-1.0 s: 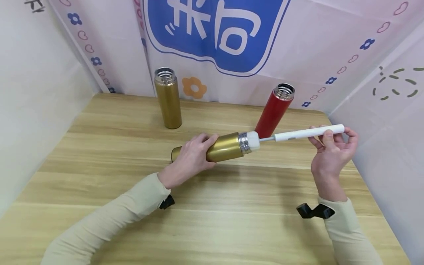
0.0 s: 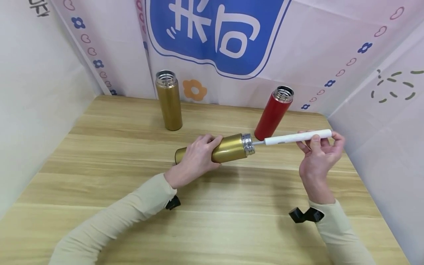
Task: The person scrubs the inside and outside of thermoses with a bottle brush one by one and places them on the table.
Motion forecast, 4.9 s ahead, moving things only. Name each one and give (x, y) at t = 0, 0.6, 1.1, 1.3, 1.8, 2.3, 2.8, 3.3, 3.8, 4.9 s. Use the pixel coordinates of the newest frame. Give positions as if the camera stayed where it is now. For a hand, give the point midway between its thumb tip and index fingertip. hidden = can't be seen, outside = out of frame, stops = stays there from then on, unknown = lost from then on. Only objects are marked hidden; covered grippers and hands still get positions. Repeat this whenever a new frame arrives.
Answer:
gold thermos: (217, 151) (227, 154) (221, 153) (222, 151) (224, 152) (226, 152) (222, 152) (222, 152) (222, 152) (226, 154)
white sponge bottle brush: (275, 140) (269, 141) (275, 139) (283, 137) (288, 136) (291, 135) (294, 133) (290, 136) (280, 139) (284, 138)
left hand: (216, 152) (227, 156) (220, 155) (221, 153) (223, 154) (225, 155) (223, 155) (223, 155) (223, 154) (226, 157)
right hand: (314, 131) (281, 132) (314, 123) (324, 120) (329, 121) (329, 119) (331, 119) (329, 123) (317, 126) (321, 121)

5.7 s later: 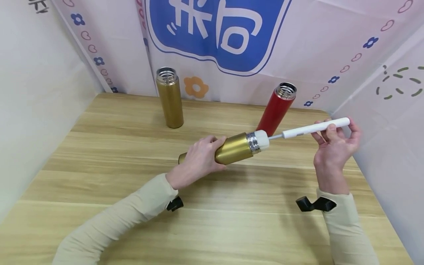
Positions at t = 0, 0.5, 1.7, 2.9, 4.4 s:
gold thermos: (220, 151) (220, 151) (229, 151) (217, 150) (229, 153)
white sponge bottle brush: (292, 133) (282, 136) (272, 137) (285, 135) (270, 139)
left hand: (221, 154) (220, 153) (230, 153) (218, 153) (229, 155)
right hand: (332, 120) (322, 124) (290, 127) (324, 124) (284, 131)

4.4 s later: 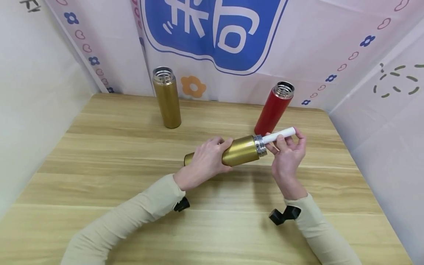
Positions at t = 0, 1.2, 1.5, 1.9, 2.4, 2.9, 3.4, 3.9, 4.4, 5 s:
gold thermos: (227, 153) (212, 151) (200, 151) (205, 152) (207, 153) stops
white sponge bottle brush: (268, 138) (290, 135) (314, 132) (289, 133) (289, 125) (292, 124) (292, 125) (292, 127) stops
left hand: (227, 155) (212, 154) (201, 153) (206, 154) (208, 154) stops
right hand: (282, 130) (327, 126) (348, 128) (328, 121) (331, 119) (334, 118) (333, 120) stops

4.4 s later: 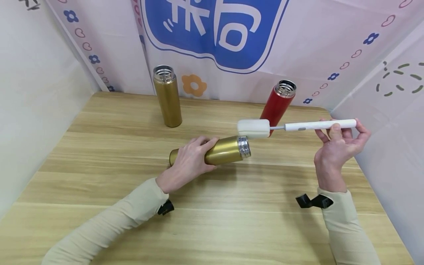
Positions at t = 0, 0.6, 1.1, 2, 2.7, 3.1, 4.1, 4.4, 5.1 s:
gold thermos: (211, 152) (211, 152) (211, 151) (207, 147) (208, 145) (212, 149) (218, 145) (215, 142) (212, 141)
white sponge bottle brush: (295, 127) (296, 128) (295, 132) (295, 137) (295, 134) (286, 130) (264, 138) (260, 148) (258, 164)
left hand: (213, 153) (212, 153) (211, 152) (207, 148) (208, 146) (213, 143) (212, 139) (209, 136) (204, 132)
right hand: (337, 121) (336, 122) (335, 123) (335, 123) (332, 124) (315, 130) (290, 136) (287, 141) (283, 151)

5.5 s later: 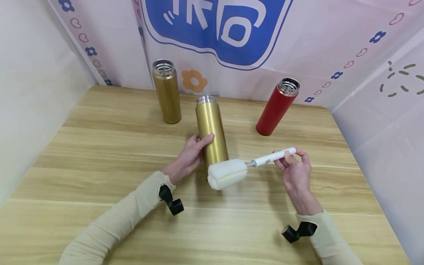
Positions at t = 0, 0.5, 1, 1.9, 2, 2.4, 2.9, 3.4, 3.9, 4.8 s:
gold thermos: (212, 138) (217, 140) (222, 145) (222, 150) (222, 150) (223, 148) (217, 142) (214, 140) (211, 139) (215, 140)
white sponge bottle brush: (258, 162) (258, 159) (264, 140) (270, 118) (271, 118) (269, 123) (263, 141) (261, 149) (262, 158) (260, 153)
left hand: (208, 133) (210, 135) (213, 140) (216, 144) (217, 144) (215, 143) (209, 138) (207, 136) (206, 132) (209, 136)
right hand: (284, 150) (286, 149) (290, 139) (300, 125) (301, 125) (298, 126) (292, 136) (288, 141) (288, 147) (286, 145)

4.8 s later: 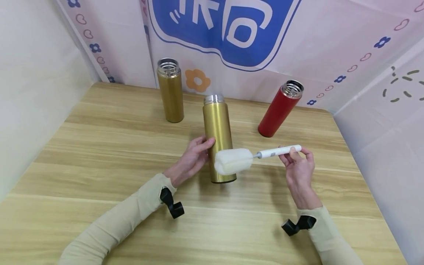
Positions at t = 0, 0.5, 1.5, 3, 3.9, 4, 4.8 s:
gold thermos: (219, 140) (220, 140) (222, 149) (219, 141) (216, 141) (218, 141) (220, 144)
white sponge bottle brush: (262, 155) (261, 142) (268, 122) (265, 152) (261, 162) (261, 162) (262, 147)
right hand: (289, 147) (286, 140) (297, 128) (291, 148) (285, 152) (285, 152) (286, 142)

